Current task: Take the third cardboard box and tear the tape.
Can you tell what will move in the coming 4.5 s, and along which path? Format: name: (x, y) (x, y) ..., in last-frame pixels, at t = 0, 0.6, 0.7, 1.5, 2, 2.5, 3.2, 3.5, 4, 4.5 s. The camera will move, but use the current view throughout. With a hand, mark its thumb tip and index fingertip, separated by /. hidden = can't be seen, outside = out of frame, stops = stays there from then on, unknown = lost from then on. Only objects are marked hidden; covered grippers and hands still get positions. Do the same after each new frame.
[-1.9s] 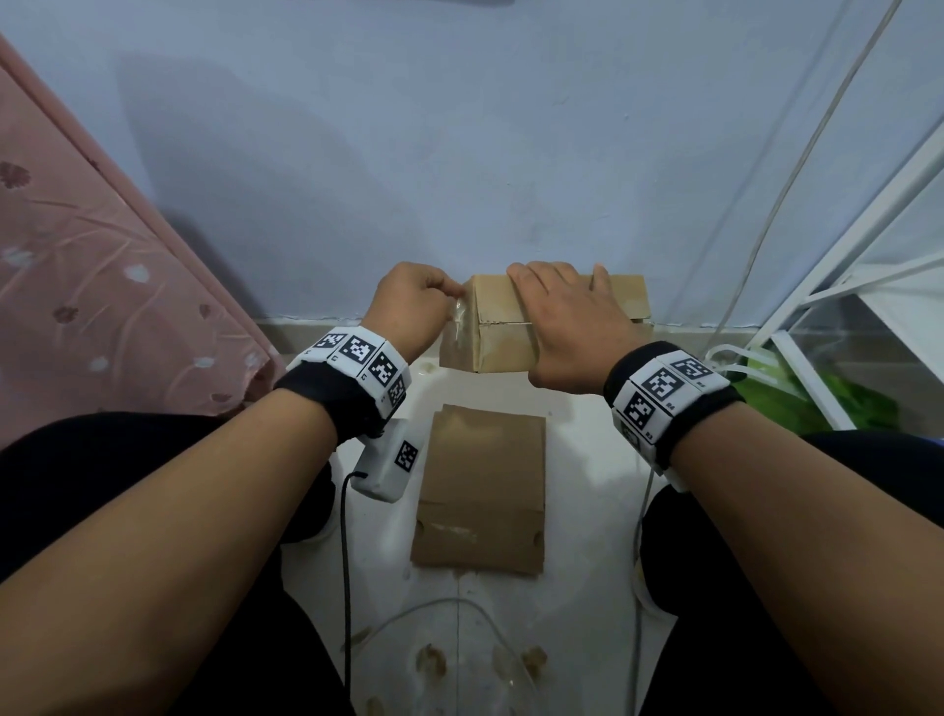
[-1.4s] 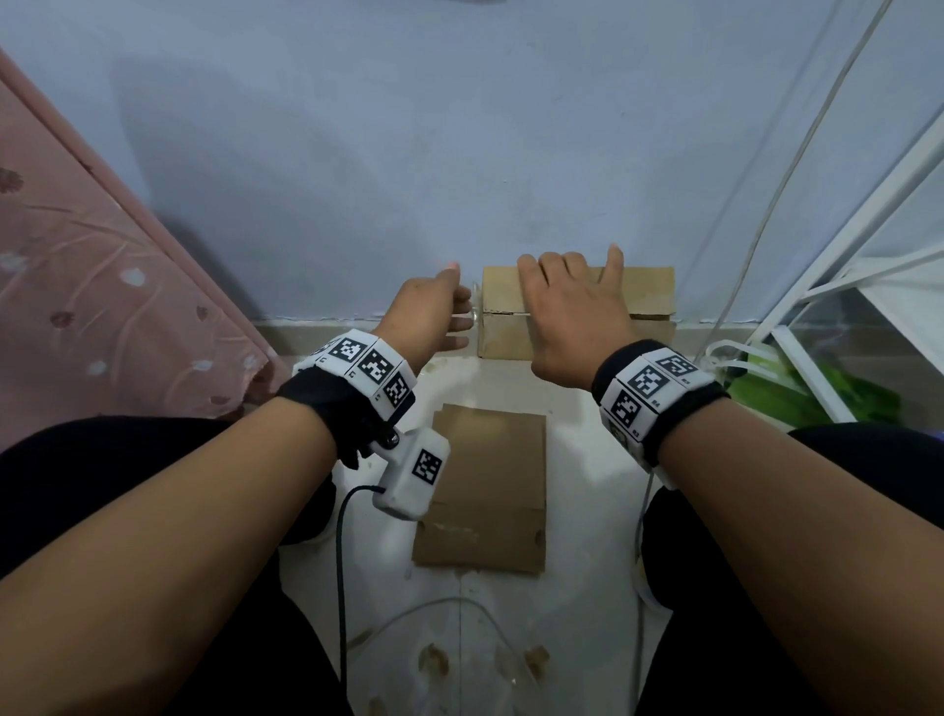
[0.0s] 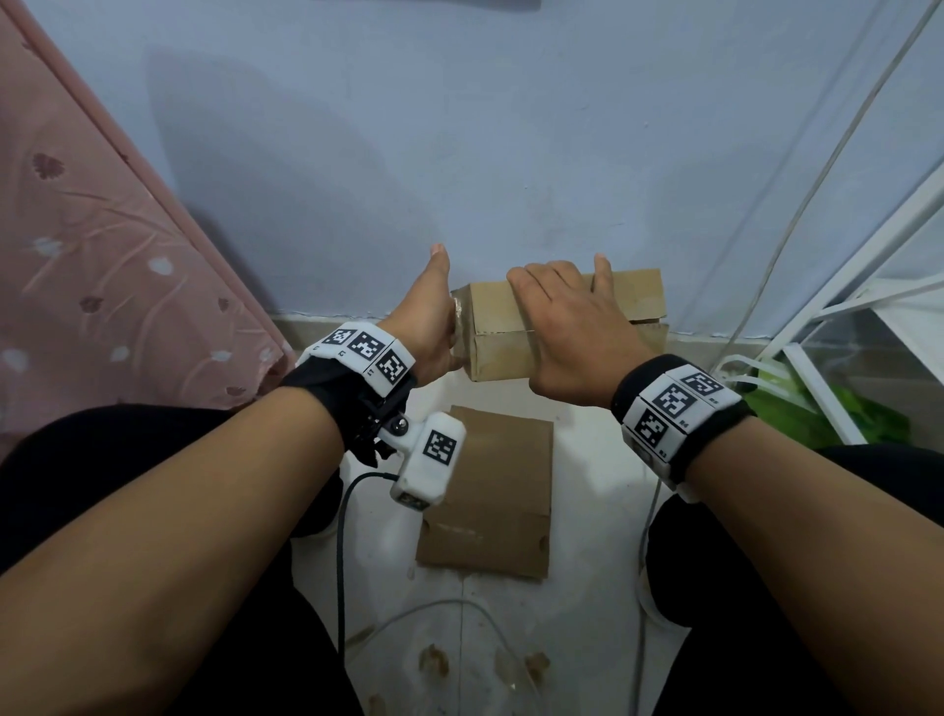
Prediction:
small brown cardboard box: (561, 325) (524, 333) (514, 334) (541, 355) (571, 363) (581, 366) (578, 370) stops
strip of clear tape: (459, 317) hidden hidden hidden hidden hidden (479, 372) hidden hidden hidden
left hand: (442, 251)/(490, 314) (391, 268)/(436, 315) (373, 271)/(404, 314) (425, 300)/(484, 342) (469, 299)/(505, 367) (470, 305)/(486, 349) (459, 326)/(475, 360) (473, 338)/(476, 364) (466, 333)/(463, 351) (467, 312)/(450, 340)
right hand: (540, 368)/(514, 282) (525, 384)/(501, 277) (525, 388)/(502, 277) (521, 407)/(489, 316) (540, 404)/(523, 334) (542, 402)/(532, 331) (536, 411)/(530, 329) stops

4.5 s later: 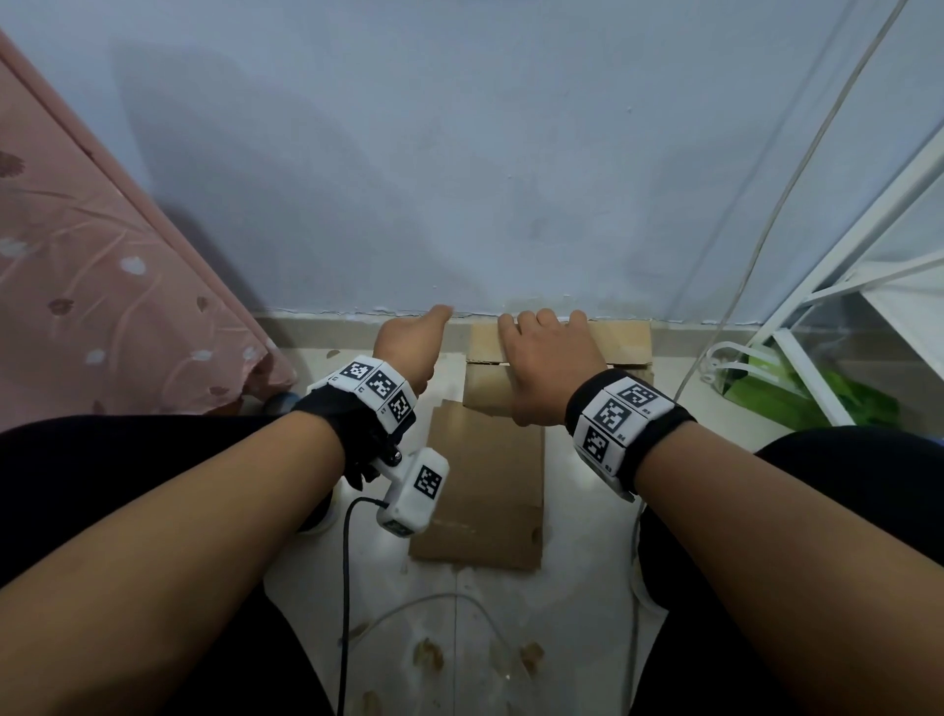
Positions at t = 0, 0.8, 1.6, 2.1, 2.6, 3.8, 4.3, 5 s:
small brown cardboard box: (559, 366) (556, 368) (556, 369) (556, 371) (558, 373) (570, 388) (559, 369) (504, 372)
strip of clear tape: hidden hidden (449, 334) (450, 342) hidden hidden outside outside
left hand: (449, 305)/(432, 334) (417, 272)/(411, 323) (436, 332)/(456, 322) (444, 339)/(413, 282) (439, 311)/(443, 312) (452, 475)/(478, 436) (521, 395)/(510, 398) (450, 370)/(451, 345)
right hand: (518, 406)/(509, 324) (515, 410)/(508, 328) (512, 412)/(506, 326) (514, 413)/(508, 329) (515, 415)/(510, 327) (528, 426)/(522, 343) (502, 406)/(521, 320) (468, 384)/(490, 316)

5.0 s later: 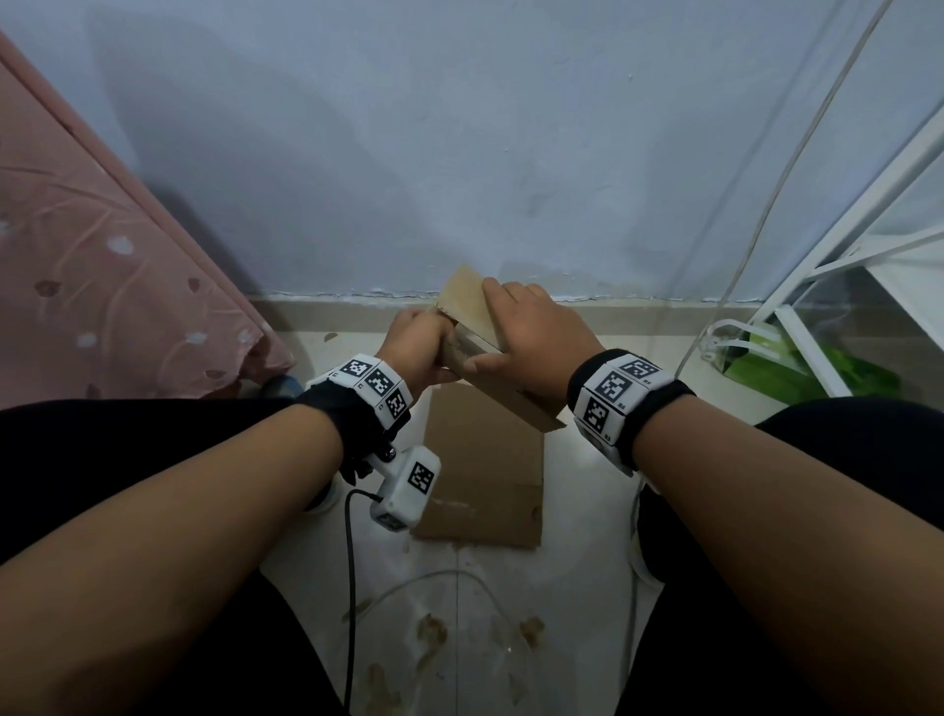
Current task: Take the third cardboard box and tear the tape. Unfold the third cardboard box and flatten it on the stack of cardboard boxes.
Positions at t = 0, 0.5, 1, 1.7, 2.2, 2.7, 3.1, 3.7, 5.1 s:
small brown cardboard box: (501, 350) (504, 349) (503, 362) (498, 340) (491, 322) (428, 331) (470, 316) (468, 316) (491, 300)
left hand: (447, 349)/(448, 324) (453, 349)/(476, 310) (450, 349)/(438, 318) (418, 321)/(424, 338) (424, 310)/(424, 314) (425, 318)/(413, 298) (407, 310)/(414, 281) (397, 318)/(406, 309) (432, 346)/(439, 334)
right hand: (466, 362)/(487, 294) (502, 328)/(513, 304) (541, 328)/(561, 323) (521, 342)/(560, 260) (567, 322)/(603, 267) (479, 377)/(471, 374) (571, 328)/(574, 329) (538, 331)/(564, 339) (577, 322)/(592, 271)

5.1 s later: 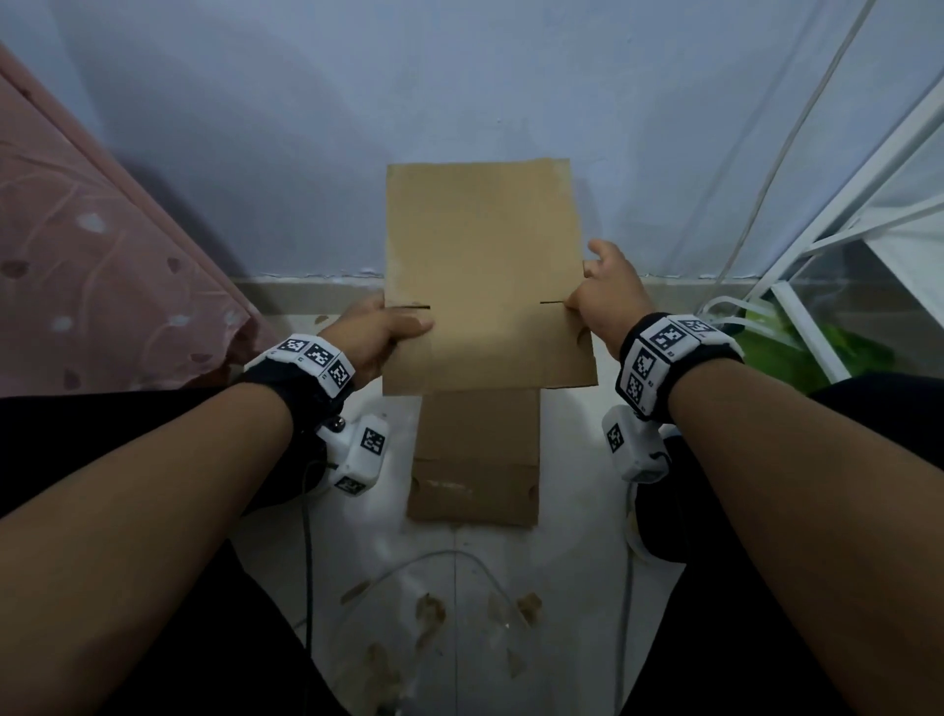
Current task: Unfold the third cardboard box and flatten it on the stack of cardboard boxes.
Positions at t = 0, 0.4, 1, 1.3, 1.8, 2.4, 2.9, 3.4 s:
small brown cardboard box: (485, 278) (466, 268) (472, 288) (484, 285) (496, 296) (501, 307) (485, 406) (482, 426)
left hand: (426, 326)/(433, 314) (399, 317)/(406, 301) (397, 270)/(402, 311) (405, 266)/(411, 308) (429, 304)/(420, 280) (441, 324)/(435, 311) (437, 416)/(432, 414) (455, 462)/(464, 430)
right hand: (574, 299)/(589, 245) (548, 316)/(561, 230) (555, 318)/(550, 308) (558, 310)/(581, 297) (566, 327)/(589, 309) (554, 341)/(567, 332) (529, 425)/(539, 415) (509, 465)/(509, 427)

